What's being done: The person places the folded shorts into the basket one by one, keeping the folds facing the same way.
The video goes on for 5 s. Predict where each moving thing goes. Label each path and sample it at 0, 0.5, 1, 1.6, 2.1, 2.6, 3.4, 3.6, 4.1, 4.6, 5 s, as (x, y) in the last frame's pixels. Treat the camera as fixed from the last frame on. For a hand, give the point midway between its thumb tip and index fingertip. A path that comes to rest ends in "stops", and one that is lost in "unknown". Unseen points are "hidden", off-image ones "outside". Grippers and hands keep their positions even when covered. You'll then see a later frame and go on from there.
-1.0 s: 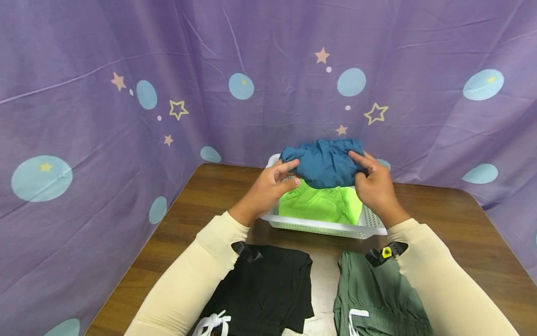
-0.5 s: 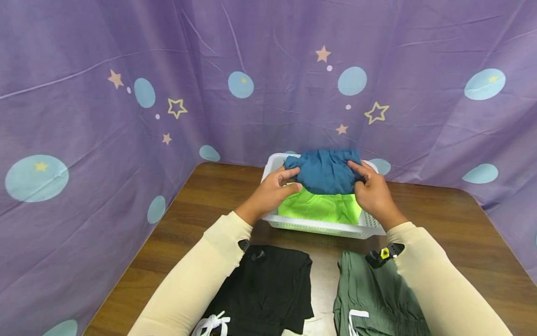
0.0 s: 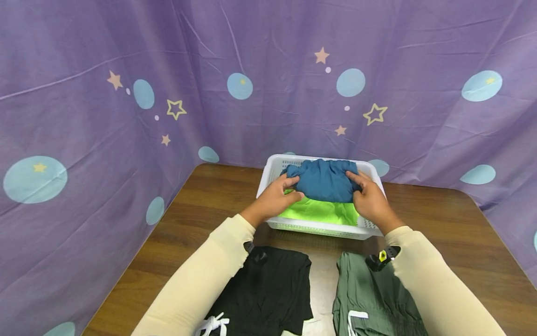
teal blue folded shorts: (322, 180) (322, 194) (323, 198) (321, 192) stops
black shorts with white drawstring: (264, 293) (264, 293) (264, 293) (264, 293) (264, 293) (264, 293) (264, 293) (264, 293) (257, 284) (263, 277) (264, 277)
left hand: (295, 185) (294, 202) (290, 201) (280, 198) (262, 198) (240, 219) (214, 248) (214, 254) (217, 255) (233, 254) (231, 259)
right hand: (347, 181) (344, 197) (342, 201) (348, 195) (332, 208) (312, 242) (306, 274) (303, 277) (300, 271) (304, 264) (300, 276)

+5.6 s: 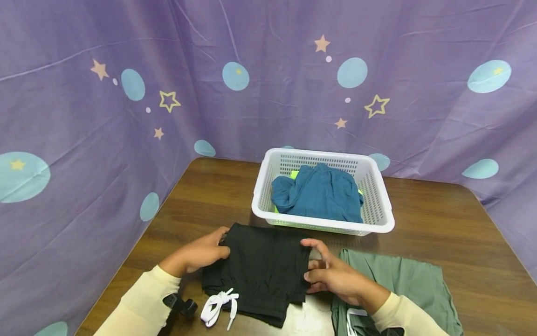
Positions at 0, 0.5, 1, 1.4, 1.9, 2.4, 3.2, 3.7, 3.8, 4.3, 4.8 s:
black shorts with white drawstring: (259, 273) (259, 274) (262, 272) (262, 272) (266, 273) (277, 257) (297, 227) (307, 213) (308, 211) (316, 201) (318, 194)
left hand: (226, 243) (222, 257) (223, 253) (223, 253) (224, 253) (231, 240) (253, 213) (263, 199) (264, 196) (269, 187) (276, 177)
right hand: (295, 261) (292, 274) (299, 272) (303, 270) (311, 267) (322, 253) (341, 228) (349, 214) (350, 211) (350, 198) (351, 187)

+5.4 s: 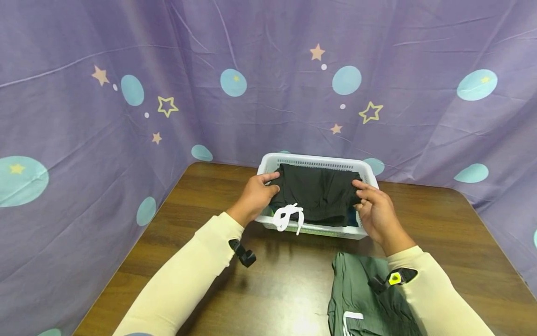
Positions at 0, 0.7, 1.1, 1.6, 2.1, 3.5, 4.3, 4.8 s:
left hand: (274, 181) (276, 181) (277, 181) (275, 182) (276, 191) (309, 270) (311, 277) (314, 279)
right hand: (348, 186) (351, 184) (353, 185) (357, 186) (368, 198) (419, 266) unknown

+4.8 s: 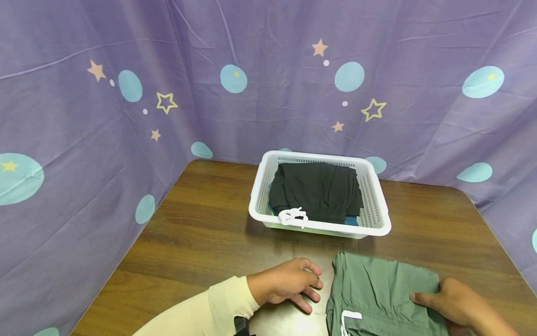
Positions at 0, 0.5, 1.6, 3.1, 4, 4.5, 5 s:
olive green shorts with white drawstring: (388, 300) (376, 298) (338, 292) (317, 285) (319, 288) (323, 290) (325, 289)
left hand: (314, 279) (314, 278) (303, 273) (278, 271) (278, 275) stops
right hand: (417, 297) (404, 294) (367, 282) (351, 287) (354, 290) (357, 290) (360, 289)

